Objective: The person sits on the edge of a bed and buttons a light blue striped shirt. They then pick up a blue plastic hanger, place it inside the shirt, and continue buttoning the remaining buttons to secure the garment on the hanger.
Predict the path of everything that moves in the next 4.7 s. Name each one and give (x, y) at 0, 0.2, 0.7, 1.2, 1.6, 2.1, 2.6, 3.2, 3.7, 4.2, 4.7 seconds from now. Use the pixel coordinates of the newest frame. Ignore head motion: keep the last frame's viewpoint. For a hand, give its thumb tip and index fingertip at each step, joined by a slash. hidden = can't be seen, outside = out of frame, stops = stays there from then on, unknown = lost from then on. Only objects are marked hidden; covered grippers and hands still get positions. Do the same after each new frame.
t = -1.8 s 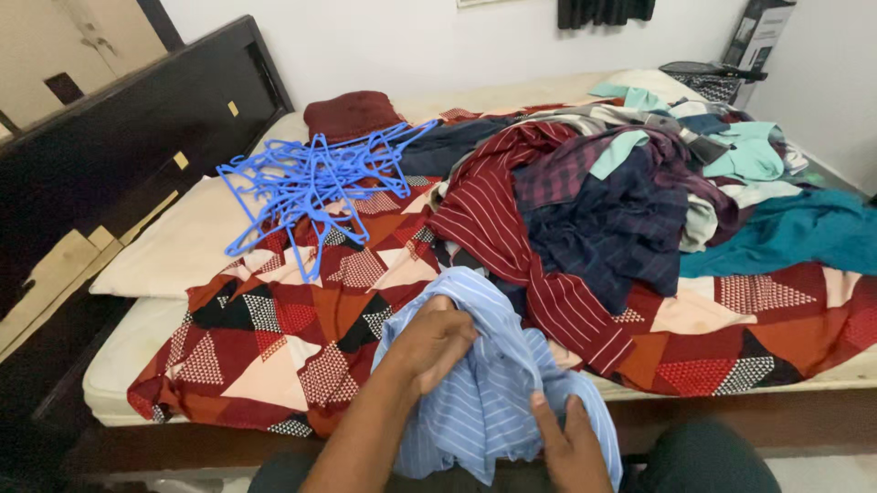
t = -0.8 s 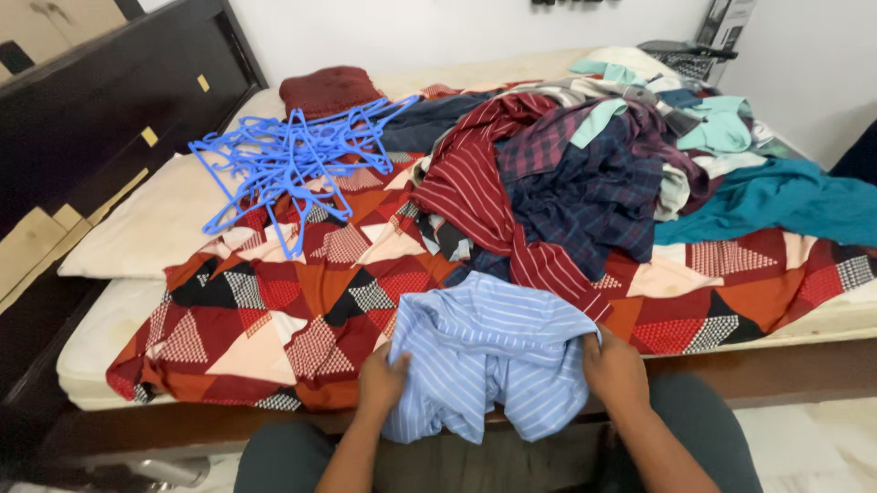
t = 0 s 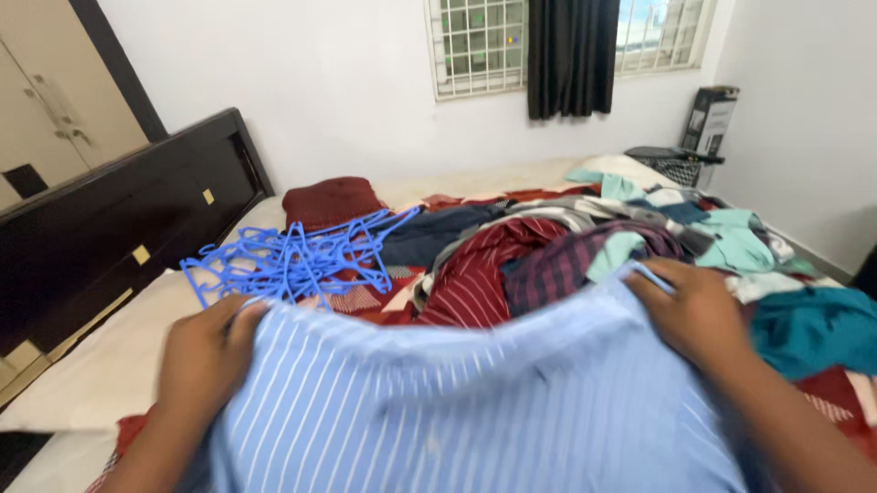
light blue striped shirt: (473, 418) (468, 361) (478, 411) (480, 437) (468, 422) (487, 395) (486, 389) (479, 406) (478, 440) (479, 457) outside
left hand: (258, 304)/(253, 299) (315, 261)/(287, 241) (348, 482)/(307, 471) outside (284, 477)/(241, 474) (206, 393)/(172, 367) (443, 337)/(422, 320) (375, 425)/(348, 398) outside outside outside
right hand: (630, 277)/(639, 268) (570, 217)/(576, 197) outside outside (653, 448)/(660, 457) (761, 290)/(791, 276) (579, 412)/(613, 388) (608, 420)/(636, 405) outside outside outside

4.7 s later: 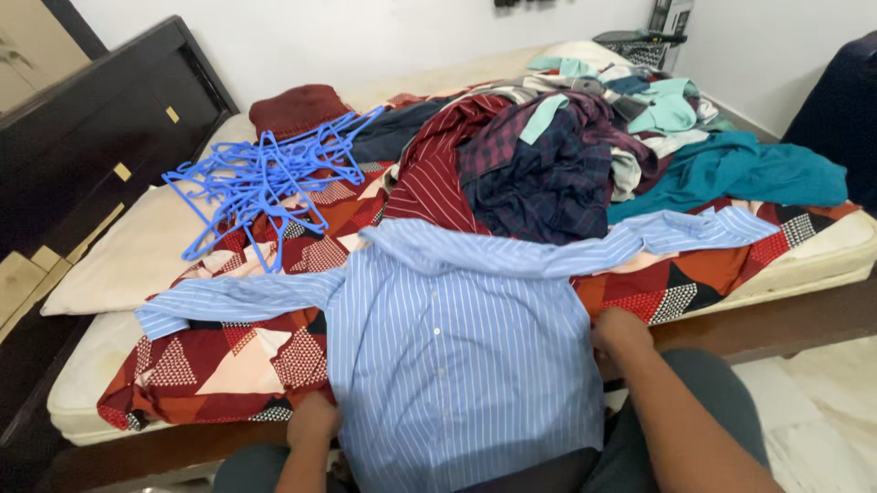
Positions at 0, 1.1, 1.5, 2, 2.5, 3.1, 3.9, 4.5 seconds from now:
light blue striped shirt: (459, 349) (456, 325) (442, 308) (434, 323) (435, 312) (451, 328) stops
left hand: (336, 409)/(323, 409) (393, 334)/(380, 315) (389, 332)/(375, 313) (384, 324)/(374, 305) (374, 311)/(353, 284) (424, 358)/(426, 351) (419, 334)/(422, 329) (432, 336)/(432, 334)
right hand: (604, 347)/(606, 349) (562, 271)/(574, 257) (541, 200)/(546, 196) (436, 272)/(438, 265) (488, 218)/(491, 212) (457, 312)/(448, 294) (436, 327)/(436, 324) (440, 330)/(438, 329)

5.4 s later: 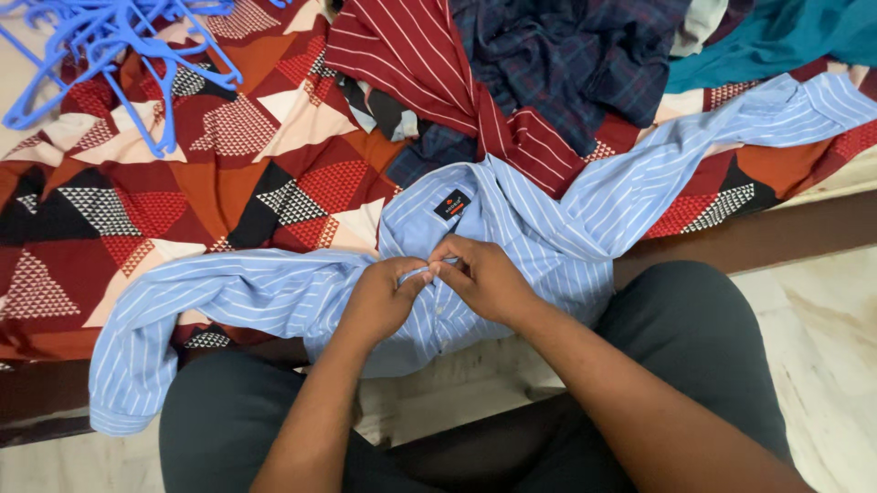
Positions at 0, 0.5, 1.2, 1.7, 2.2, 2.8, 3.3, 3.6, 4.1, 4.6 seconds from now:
light blue striped shirt: (459, 274) (453, 270) (454, 269) (458, 271) (460, 267) (454, 271) (467, 269) (477, 267) stops
left hand: (431, 276)/(431, 272) (426, 277)/(427, 275) (418, 267)/(426, 265) (432, 275)/(428, 269) (430, 271)/(425, 267) (399, 257)/(413, 251) (427, 276)/(423, 238) (430, 284)/(443, 270) (444, 285)/(422, 285) (434, 283)/(422, 278)
right hand: (435, 268)/(436, 266) (431, 280)/(430, 268) (430, 270)/(437, 274) (433, 270)/(440, 267) (441, 264)/(444, 264) (458, 247)/(451, 252) (473, 225)/(467, 231) (488, 219)/(483, 223) (471, 225)/(473, 228) (432, 281)/(444, 283)

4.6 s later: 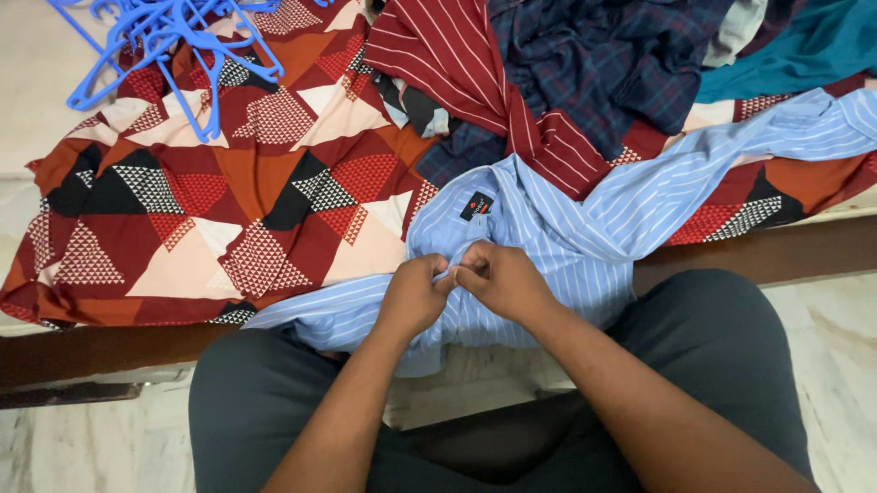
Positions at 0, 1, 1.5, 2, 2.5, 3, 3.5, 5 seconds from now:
left hand: (457, 277)/(445, 272) (454, 272)/(445, 279) (447, 269)/(446, 274) (432, 262)/(442, 262) (453, 258)/(449, 250) (462, 270)/(472, 268) (463, 272)/(468, 266) (456, 266)/(455, 269)
right hand: (456, 274)/(467, 277) (461, 266)/(467, 264) (461, 265)/(458, 271) (473, 256)/(467, 259) (503, 219)/(504, 221) (516, 218)/(515, 222) (515, 215)/(517, 217) (455, 270)/(459, 270)

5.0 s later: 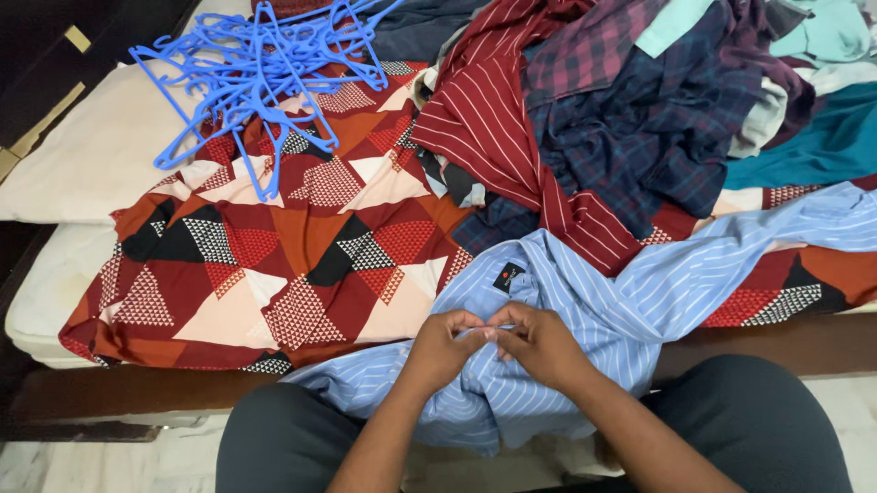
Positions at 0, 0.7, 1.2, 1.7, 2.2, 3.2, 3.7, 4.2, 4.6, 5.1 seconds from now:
left hand: (490, 329)/(489, 331) (486, 325)/(491, 336) (427, 295)/(437, 301) (485, 340)/(497, 320) (492, 338)/(493, 334) (488, 341)/(484, 329) (486, 331)/(491, 331) (477, 328)/(485, 338) (478, 326)/(490, 332) (449, 304)/(456, 307)
right hand: (489, 332)/(492, 333) (496, 331)/(501, 335) (527, 300)/(530, 304) (530, 294)/(534, 299) (525, 304)/(527, 295) (490, 344)/(490, 329) (494, 329)/(495, 333) (484, 330)/(479, 323) (494, 324)/(494, 327) (489, 341)/(489, 338)

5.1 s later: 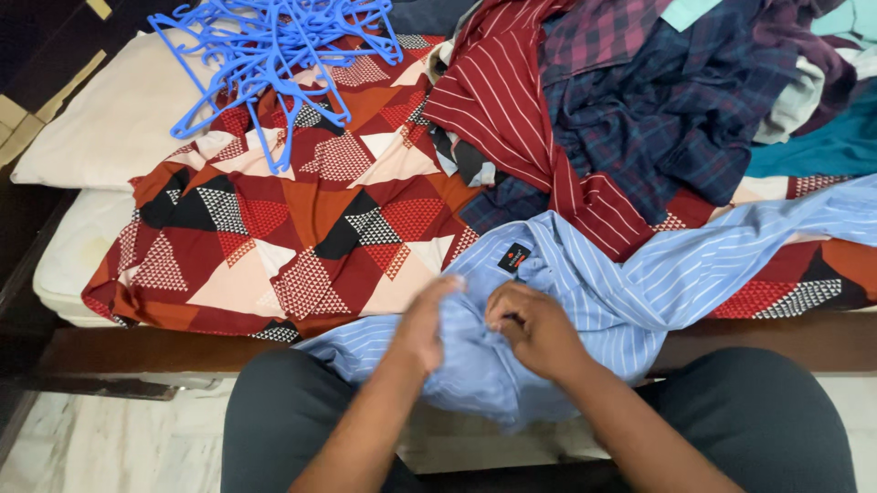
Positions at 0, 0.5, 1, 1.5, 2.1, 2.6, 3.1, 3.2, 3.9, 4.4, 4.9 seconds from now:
left hand: (456, 284)/(463, 287) (442, 290)/(436, 284) (489, 323)/(509, 312) (503, 324)/(507, 316) (495, 318)/(489, 313) (489, 318)/(488, 315) (465, 295)/(470, 295) (446, 286)/(449, 286) (508, 324)/(505, 325) (503, 317)/(499, 312) (482, 297)/(486, 297)
right hand: (495, 323)/(495, 320) (534, 278)/(534, 279) (549, 274)/(550, 275) (548, 286)/(548, 284) (491, 317)/(493, 303) (497, 321)/(499, 309) (502, 301)/(502, 301) (511, 293)/(511, 292) (551, 265)/(550, 265) (500, 309)/(510, 312) (511, 301)/(511, 305)

